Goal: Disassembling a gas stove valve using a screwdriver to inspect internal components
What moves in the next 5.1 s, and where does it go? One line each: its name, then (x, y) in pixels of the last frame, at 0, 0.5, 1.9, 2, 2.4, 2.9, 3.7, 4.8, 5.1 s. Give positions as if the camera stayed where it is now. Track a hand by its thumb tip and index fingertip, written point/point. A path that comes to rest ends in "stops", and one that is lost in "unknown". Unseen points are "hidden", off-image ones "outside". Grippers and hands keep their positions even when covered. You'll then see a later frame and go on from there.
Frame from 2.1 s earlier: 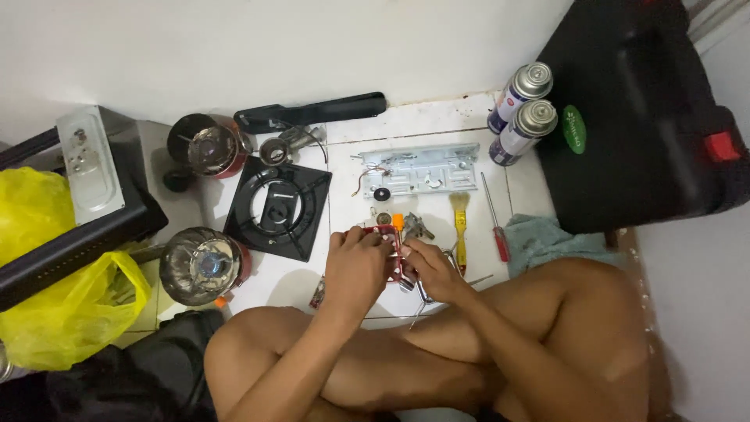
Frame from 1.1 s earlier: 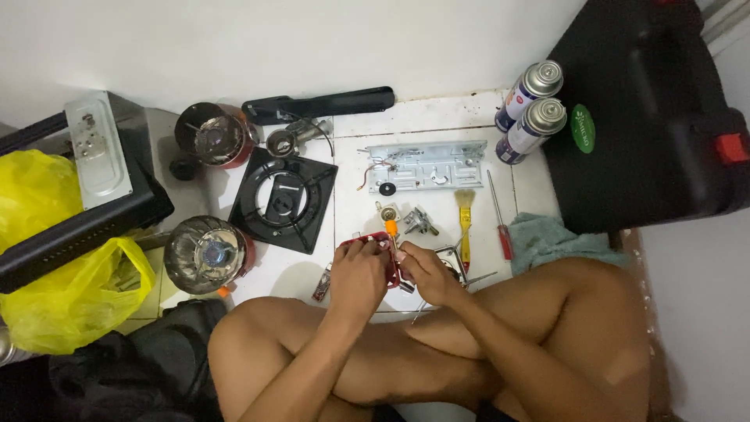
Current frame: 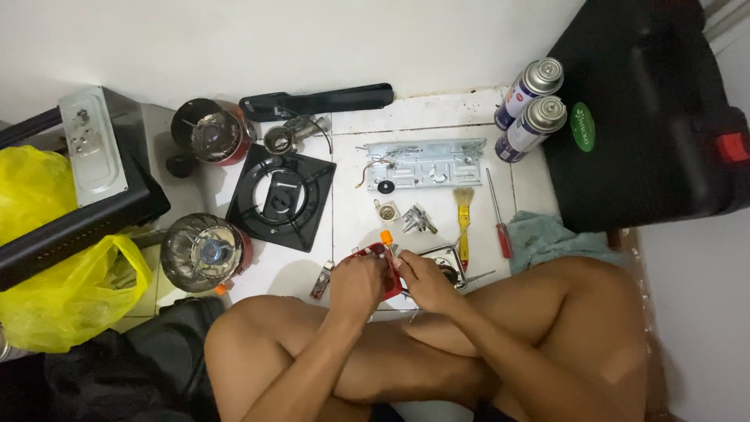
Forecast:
red stove base with orange valve knob: (375, 271) (377, 270) (378, 257) (378, 257) (376, 256) (378, 251) (392, 271) (388, 242) (389, 239)
left hand: (374, 270)/(383, 276) (377, 269)/(383, 274) (382, 258)/(388, 252) (382, 257)/(387, 250) (389, 255)/(390, 251) (383, 252)/(389, 252) (384, 273)/(405, 266) (378, 250)/(398, 242) (378, 253)/(395, 243)
right hand: (399, 261)/(401, 277) (401, 263)/(403, 280) (400, 249)/(402, 257) (400, 248)/(406, 260) (402, 243)/(410, 265) (410, 239)/(409, 250) (427, 257)/(418, 238) stops

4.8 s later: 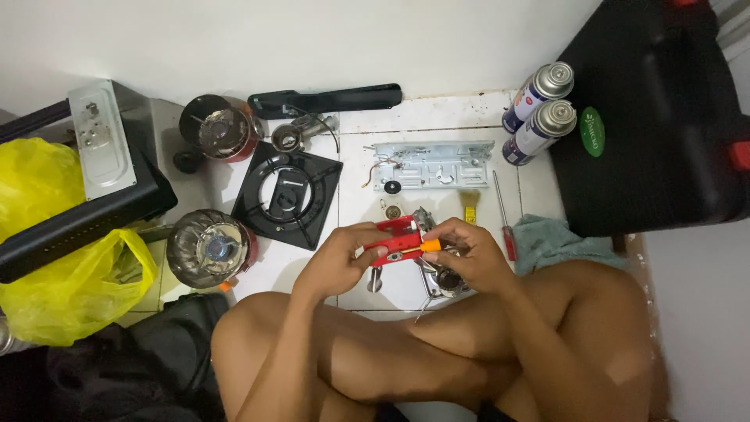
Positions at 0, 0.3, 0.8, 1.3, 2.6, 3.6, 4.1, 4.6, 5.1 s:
red stove base with orange valve knob: (393, 240) (393, 238) (392, 232) (391, 228) (400, 229) (392, 237) (396, 240) (398, 253) (398, 256)
left hand: (383, 248)/(403, 240) (383, 251)/(401, 241) (384, 246)/(400, 241) (385, 246)/(400, 240) (408, 247)/(410, 238) (405, 251)/(405, 232) (402, 252)/(406, 241) (398, 258)/(405, 258) (400, 258)/(404, 261)
right hand: (430, 259)/(426, 238) (430, 259)/(427, 238) (431, 258)/(428, 236) (432, 255)/(429, 236) (430, 230)/(428, 243) (425, 229)/(425, 249) (422, 231)/(425, 252) (420, 239)/(424, 259) (416, 243)/(422, 264)

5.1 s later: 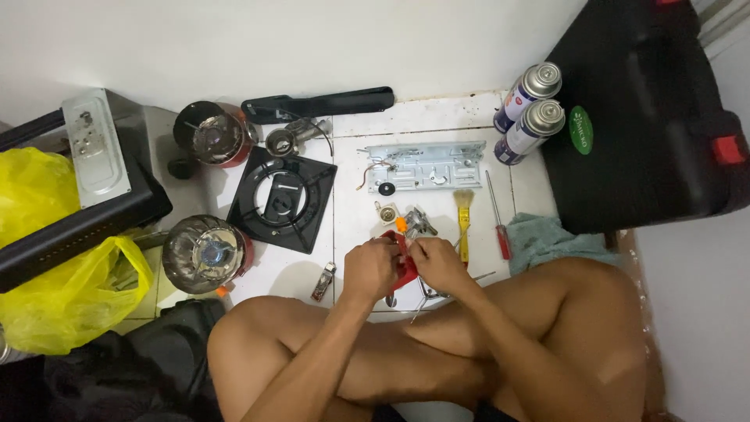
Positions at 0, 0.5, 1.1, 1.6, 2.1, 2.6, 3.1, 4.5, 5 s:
red stove base with orange valve knob: (394, 258) (394, 261) (406, 227) (404, 229) (396, 236) (395, 246) (393, 249) (390, 212) (393, 216)
left hand: (396, 259)/(400, 262) (391, 263)/(398, 259) (388, 295)/(409, 253) (377, 298)/(408, 264) (402, 242)/(410, 235) (398, 253)/(404, 252) (400, 257)/(399, 254) (380, 230)/(365, 189) (379, 227)/(374, 199)
right hand: (412, 244)/(418, 265) (414, 246)/(417, 262) (447, 220)/(448, 251) (443, 221)/(446, 253) (431, 229)/(435, 258) (420, 239)/(427, 262) (420, 240)/(424, 264) (435, 242)/(430, 231) (431, 246)/(428, 232)

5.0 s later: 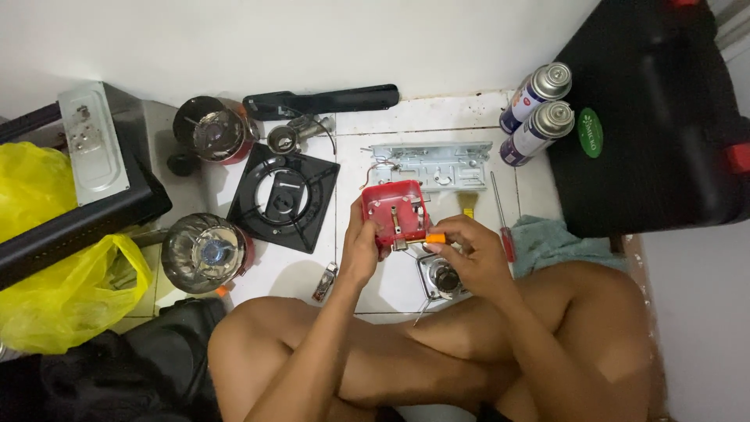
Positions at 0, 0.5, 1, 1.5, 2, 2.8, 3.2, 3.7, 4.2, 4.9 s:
red stove base with orange valve knob: (395, 215) (395, 213) (399, 211) (396, 210) (395, 209) (399, 209) (396, 205) (397, 204) (393, 196) (402, 199)
left hand: (380, 226)/(375, 196) (385, 220)/(377, 194) (392, 227)/(376, 186) (389, 221)/(375, 187) (385, 220)/(376, 185) (388, 227)/(374, 183) (386, 223)/(373, 179) (386, 225)/(371, 177) (390, 216)/(359, 171) (398, 221)/(368, 178)
right hand: (433, 246)/(431, 232) (432, 247)/(430, 239) (445, 225)/(442, 253) (440, 236)/(436, 232) (435, 247)/(439, 231) (450, 225)/(443, 236) (444, 237)/(443, 230) (447, 227)/(443, 233) (441, 227)/(431, 236) (421, 240)/(416, 241)

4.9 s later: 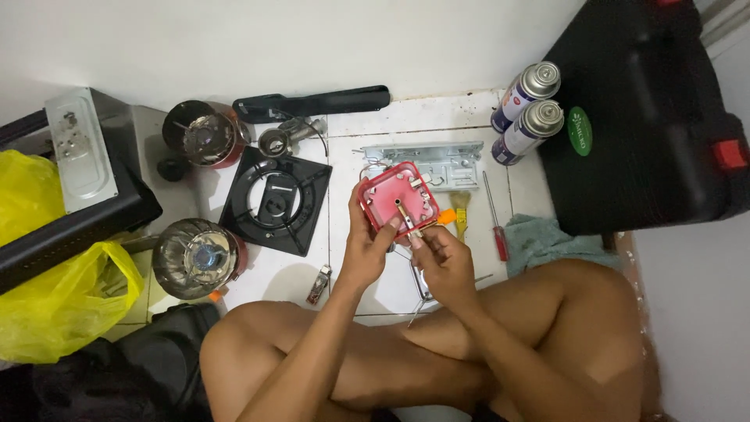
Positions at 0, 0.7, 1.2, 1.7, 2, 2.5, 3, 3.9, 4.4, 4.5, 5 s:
red stove base with orange valve knob: (398, 200) (390, 202) (389, 203) (384, 198) (395, 199) (428, 212) (399, 203) (337, 191) (343, 205) (357, 206) (414, 228)
left hand: (394, 222)/(364, 180) (380, 217)/(360, 180) (376, 220)/(365, 181) (377, 216)/(357, 177) (393, 223)/(360, 178) (424, 248)/(407, 197) (381, 231)/(369, 178) (323, 211)/(308, 173) (329, 220)/(308, 188) (338, 217)/(320, 187) (395, 232)/(388, 198)
right hand: (418, 241)/(413, 242) (442, 223)/(437, 216) (438, 231)/(434, 222) (419, 242)/(436, 222) (416, 234)/(422, 224) (433, 237)/(433, 231) (424, 233)/(426, 223) (491, 236)/(490, 227) (471, 244)/(470, 229) (464, 243)/(466, 224) (470, 221)/(436, 219)

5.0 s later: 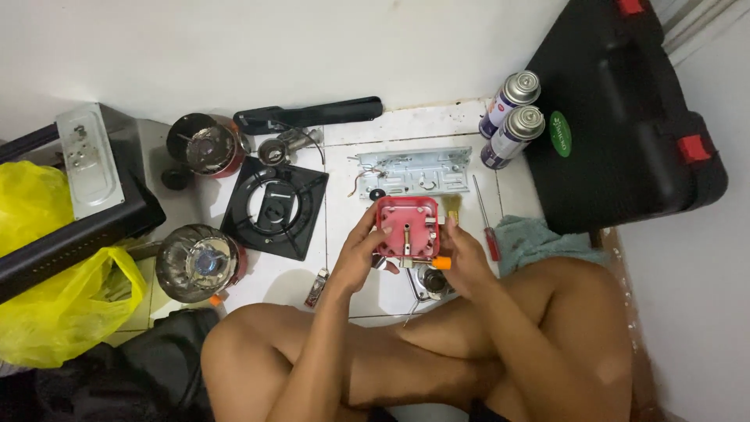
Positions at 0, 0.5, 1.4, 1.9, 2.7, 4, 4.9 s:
red stove base with orange valve knob: (407, 227) (418, 222) (403, 216) (408, 213) (425, 215) (431, 207) (374, 242)
left hand: (388, 229)/(382, 200) (385, 222)/(365, 200) (334, 227)/(383, 202) (375, 223)/(365, 198) (406, 231)/(378, 192) (404, 231)/(395, 202) (343, 210)/(357, 204)
right hand: (459, 220)/(428, 220) (456, 215)/(433, 226) (446, 215)/(418, 221) (442, 216)/(417, 222) (465, 204)/(428, 231) (451, 211)/(426, 230) (457, 230)/(454, 196)

